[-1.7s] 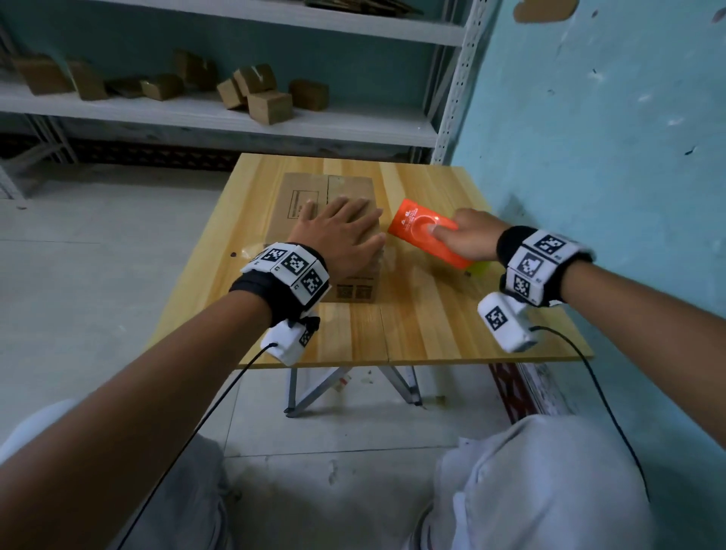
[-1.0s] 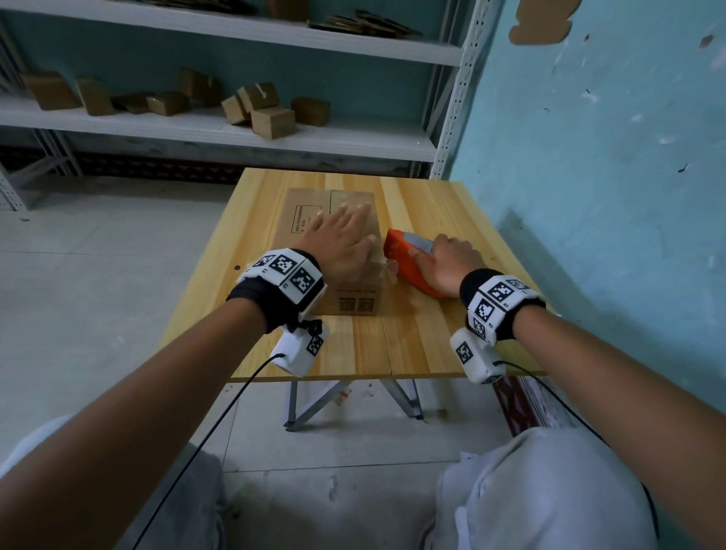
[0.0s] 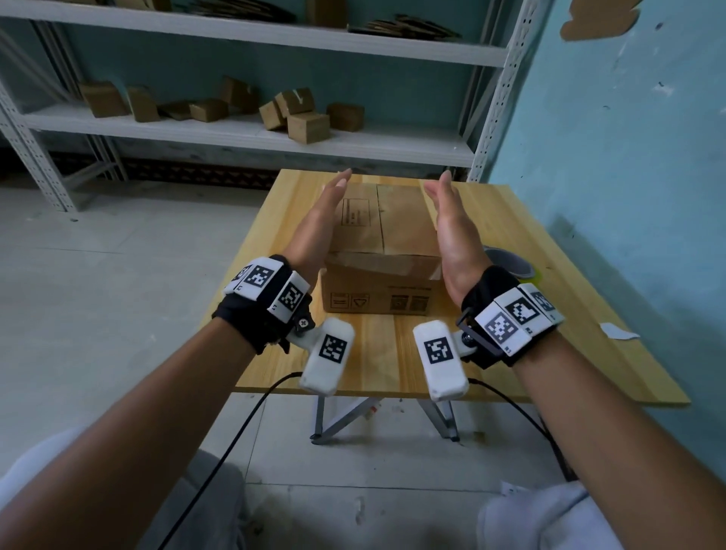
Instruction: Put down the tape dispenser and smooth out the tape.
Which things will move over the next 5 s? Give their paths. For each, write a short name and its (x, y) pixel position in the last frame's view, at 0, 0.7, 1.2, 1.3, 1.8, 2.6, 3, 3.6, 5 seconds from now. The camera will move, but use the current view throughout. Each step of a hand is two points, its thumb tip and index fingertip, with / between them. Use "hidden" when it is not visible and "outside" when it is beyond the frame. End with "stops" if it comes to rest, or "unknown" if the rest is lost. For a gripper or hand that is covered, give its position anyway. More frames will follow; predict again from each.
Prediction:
left hand: (344, 180)/(352, 168) (336, 198)/(350, 186) (335, 180)/(332, 171) (346, 193)/(345, 172) (383, 253)/(390, 222) (382, 259)/(388, 224) (381, 263)/(388, 224) (375, 267)/(388, 221) (343, 265)/(363, 229)
right hand: (447, 177)/(430, 180) (445, 201)/(426, 200) (474, 194)/(446, 193) (463, 193)/(438, 183) (394, 252)/(389, 222) (392, 262)/(391, 224) (391, 265)/(392, 224) (392, 273)/(392, 224) (432, 275)/(421, 235)

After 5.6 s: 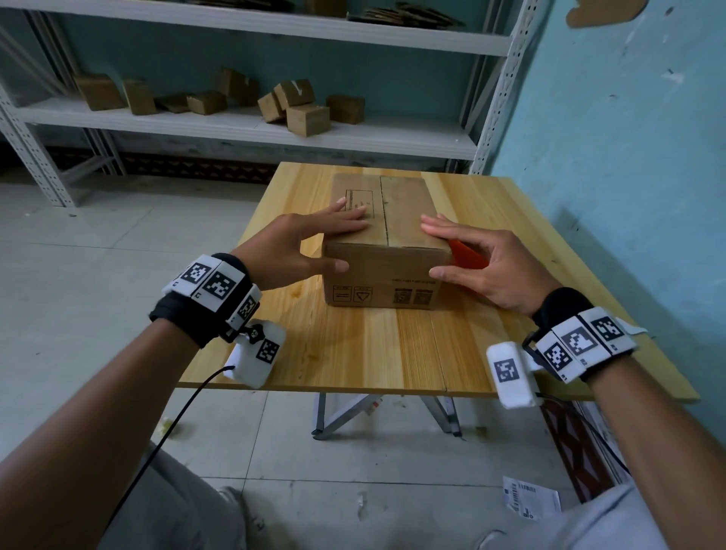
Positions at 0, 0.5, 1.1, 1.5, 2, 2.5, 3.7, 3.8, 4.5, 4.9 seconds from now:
left hand: (343, 267)/(364, 222) (345, 259)/(364, 220) (318, 253)/(350, 222) (327, 258)/(348, 223) (331, 258)/(347, 226) stops
right hand: (434, 276)/(423, 229) (434, 265)/(423, 227) (453, 261)/(432, 227) (443, 263)/(433, 230) (451, 268)/(434, 230) (450, 271)/(435, 231) (452, 268)/(436, 232) stops

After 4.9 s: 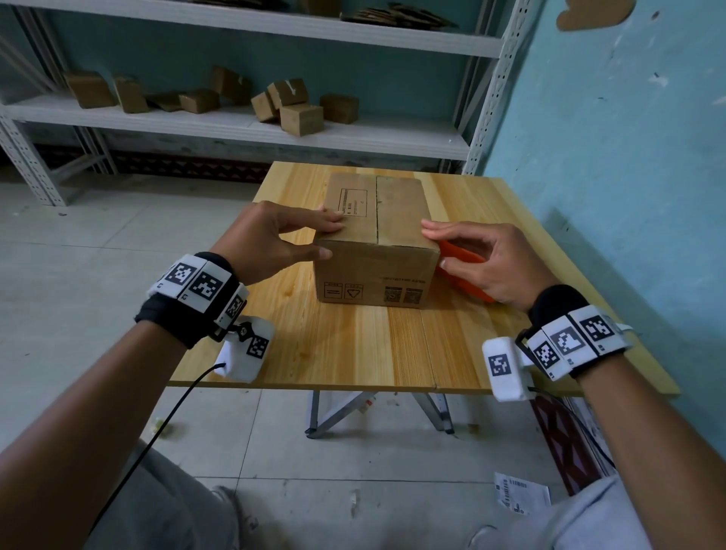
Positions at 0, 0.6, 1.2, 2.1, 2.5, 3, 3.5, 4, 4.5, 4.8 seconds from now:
left hand: (325, 253)/(340, 223) (327, 270)/(345, 220) (331, 249)/(342, 221) (329, 260)/(344, 223) (335, 252)/(344, 220) (345, 234)/(342, 227) (374, 238)/(357, 178) (371, 205)/(362, 184) (370, 193)/(357, 199) (355, 165)/(336, 156)
right hand: (442, 264)/(427, 232) (444, 259)/(430, 230) (433, 261)/(428, 231) (422, 271)/(428, 234) (415, 261)/(429, 236) (414, 250)/(429, 245) (380, 247)/(390, 182) (373, 206)/(385, 184) (376, 193)/(387, 200) (388, 169)/(421, 156)

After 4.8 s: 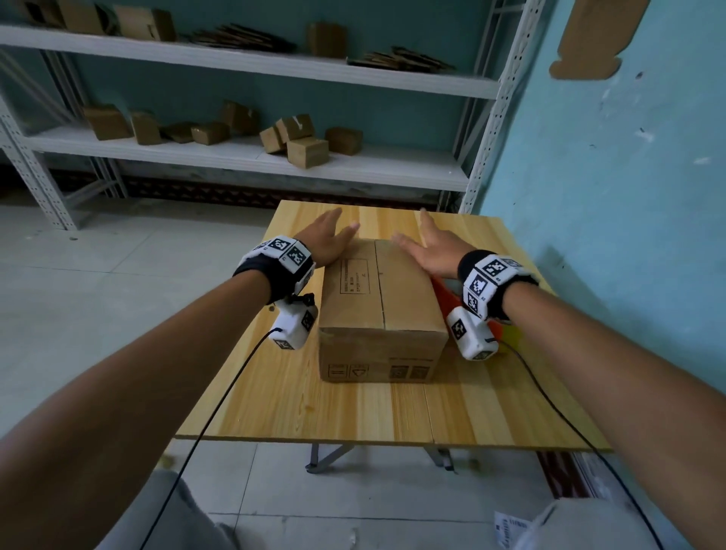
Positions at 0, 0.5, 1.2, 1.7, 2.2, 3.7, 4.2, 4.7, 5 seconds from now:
brown cardboard box with printed labels: (381, 312) (381, 312) (381, 312) (381, 312) (381, 312) (381, 312) (397, 295) (399, 299) (393, 310)
left hand: (359, 225)/(341, 212) (344, 251)/(331, 256) (383, 302)/(386, 267) (383, 303)/(382, 272) (356, 339)/(370, 277) (356, 232)/(344, 225) (366, 244)/(355, 231) (387, 248)/(375, 230) (383, 259)/(377, 240)
right hand: (390, 231)/(420, 213) (433, 253)/(429, 262) (395, 295)/(392, 266) (389, 303)/(390, 273) (406, 332)/(405, 273) (401, 232)/(408, 216) (388, 251)/(397, 227) (390, 252)/(399, 226) (382, 259)/(387, 238)

